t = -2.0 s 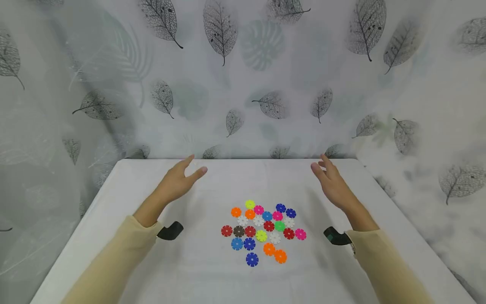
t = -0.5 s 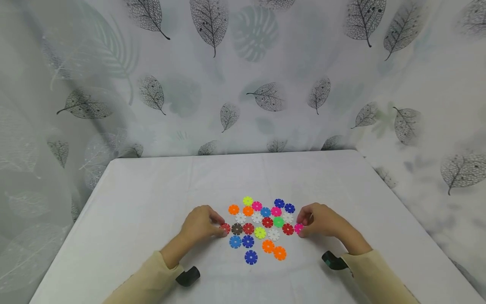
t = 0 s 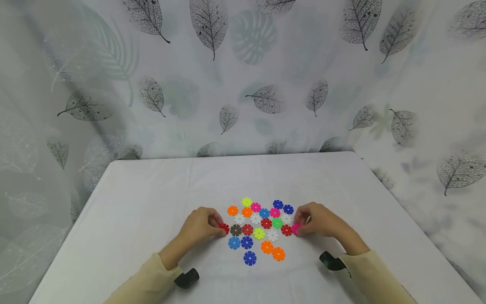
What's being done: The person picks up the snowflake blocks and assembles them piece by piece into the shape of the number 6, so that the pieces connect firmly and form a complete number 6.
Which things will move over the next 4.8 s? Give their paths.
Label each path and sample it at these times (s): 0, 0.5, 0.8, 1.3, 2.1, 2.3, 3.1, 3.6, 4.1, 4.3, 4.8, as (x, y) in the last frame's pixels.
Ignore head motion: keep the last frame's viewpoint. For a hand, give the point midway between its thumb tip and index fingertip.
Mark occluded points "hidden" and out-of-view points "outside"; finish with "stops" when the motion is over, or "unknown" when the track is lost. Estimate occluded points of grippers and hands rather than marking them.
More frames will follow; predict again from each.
red snowflake block: (224, 229) (228, 218) (234, 214) (237, 212) (236, 214) (236, 215) (237, 229) (232, 222) stops
pink snowflake block: (297, 229) (275, 215) (261, 210) (248, 206) (242, 208) (241, 209) (243, 220) (234, 212) stops
left hand: (225, 230) (230, 218) (236, 213) (238, 209) (237, 209) (237, 210) (247, 222) (239, 212) stops
right hand: (298, 229) (279, 217) (265, 211) (252, 205) (247, 205) (246, 208) (247, 220) (278, 180) (297, 175) (294, 187) (291, 209)

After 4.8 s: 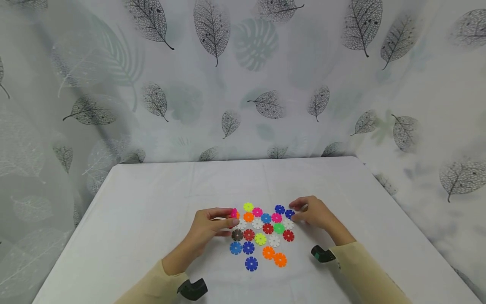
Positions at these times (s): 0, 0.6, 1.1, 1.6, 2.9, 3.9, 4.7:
red snowflake block: (233, 226) (235, 227) (239, 230) (240, 233) (239, 235) (237, 234) (234, 229)
pink snowflake block: (234, 214) (235, 216) (239, 218) (242, 221) (241, 223) (241, 225) hidden
dark blue snowflake block: (290, 215) (288, 214) (263, 210) (251, 212) (245, 214) (243, 216) (235, 211)
left hand: (238, 215) (239, 217) (244, 220) (246, 223) (246, 223) (246, 220) (238, 211)
right hand: (292, 214) (291, 214) (267, 210) (254, 210) (248, 211) (246, 215) (292, 172)

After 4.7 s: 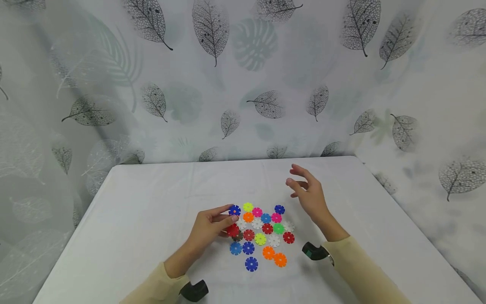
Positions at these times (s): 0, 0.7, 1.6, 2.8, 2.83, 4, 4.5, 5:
red snowflake block: (233, 230) (231, 227) (236, 230) (239, 236) (239, 236) (239, 237) (238, 238) (235, 243)
dark blue snowflake block: (235, 211) (231, 209) (237, 211) (242, 217) (241, 217) (243, 218) (242, 220) (241, 224)
white snowflake block: (289, 227) (289, 227) (278, 217) (251, 211) (252, 211) (252, 213) (249, 215) (247, 217)
left hand: (237, 211) (233, 209) (239, 211) (243, 217) (243, 217) (244, 220) stops
right hand: (291, 172) (292, 213) (283, 218) (256, 210) (256, 210) (255, 213) (253, 215) (252, 217)

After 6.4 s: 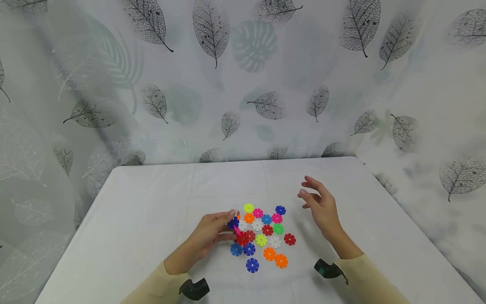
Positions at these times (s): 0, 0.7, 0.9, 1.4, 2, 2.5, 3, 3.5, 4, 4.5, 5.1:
red snowflake block: (243, 239) (244, 239) (245, 239) (246, 243) (249, 248) (249, 250) (251, 252) (250, 254) (249, 255) (248, 257) (249, 250)
pink snowflake block: (237, 231) (238, 231) (239, 232) (241, 234) (244, 239) (245, 241) (247, 243) (246, 244) (244, 246) (243, 247) (243, 240)
dark blue snowflake block: (233, 223) (234, 223) (235, 224) (237, 225) (241, 230) (242, 231) (244, 232) (243, 235) (242, 236) (240, 238) (240, 234)
white snowflake block: (236, 215) (236, 214) (237, 215) (240, 217) (244, 219) (246, 220) (247, 222) (247, 225) hidden hidden hidden
red snowflake block: (289, 240) (289, 240) (289, 240) (289, 240) (272, 220) (259, 216) (254, 215) (252, 218) (249, 218) (248, 221) (244, 215)
left hand: (238, 213) (238, 213) (239, 213) (242, 216) (247, 221) (249, 221) (250, 223) (251, 225) (250, 226) (250, 222) (246, 214)
right hand: (304, 183) (294, 214) (291, 229) (290, 241) (273, 222) (261, 212) (257, 211) (255, 213) (250, 215) (251, 212) (279, 188)

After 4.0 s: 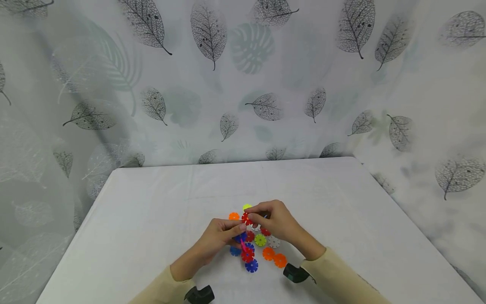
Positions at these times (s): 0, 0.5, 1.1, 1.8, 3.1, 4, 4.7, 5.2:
red snowflake block: (248, 218) (247, 220) (243, 215) (239, 211) (240, 214) (245, 216) stops
green snowflake block: (276, 230) (276, 230) (276, 230) (276, 230) (278, 231) (263, 215) (259, 213) (256, 214)
left hand: (248, 226) (248, 222) (245, 214) (241, 211) (242, 214) (247, 217) stops
right hand: (249, 216) (250, 212) (277, 188) (285, 211) (279, 233) (263, 217) (259, 216) (258, 215)

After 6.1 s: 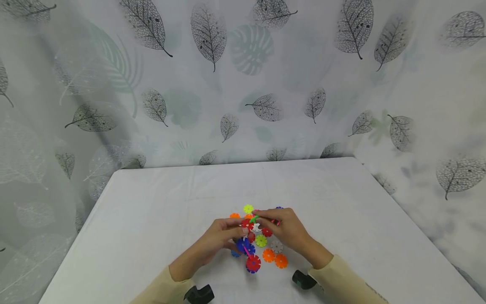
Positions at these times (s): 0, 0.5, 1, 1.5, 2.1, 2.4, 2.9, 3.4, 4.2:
green snowflake block: (254, 219) (246, 221) (246, 219) (243, 217) (243, 216) (243, 215) (243, 216) (245, 217) (247, 219)
pink snowflake block: (276, 219) (276, 219) (276, 219) (276, 219) (276, 219) (276, 219) (278, 219) (273, 222) (259, 216)
right hand: (257, 219) (268, 201) (283, 190) (286, 197) (280, 218) (278, 220) (280, 221) (277, 221) (263, 215)

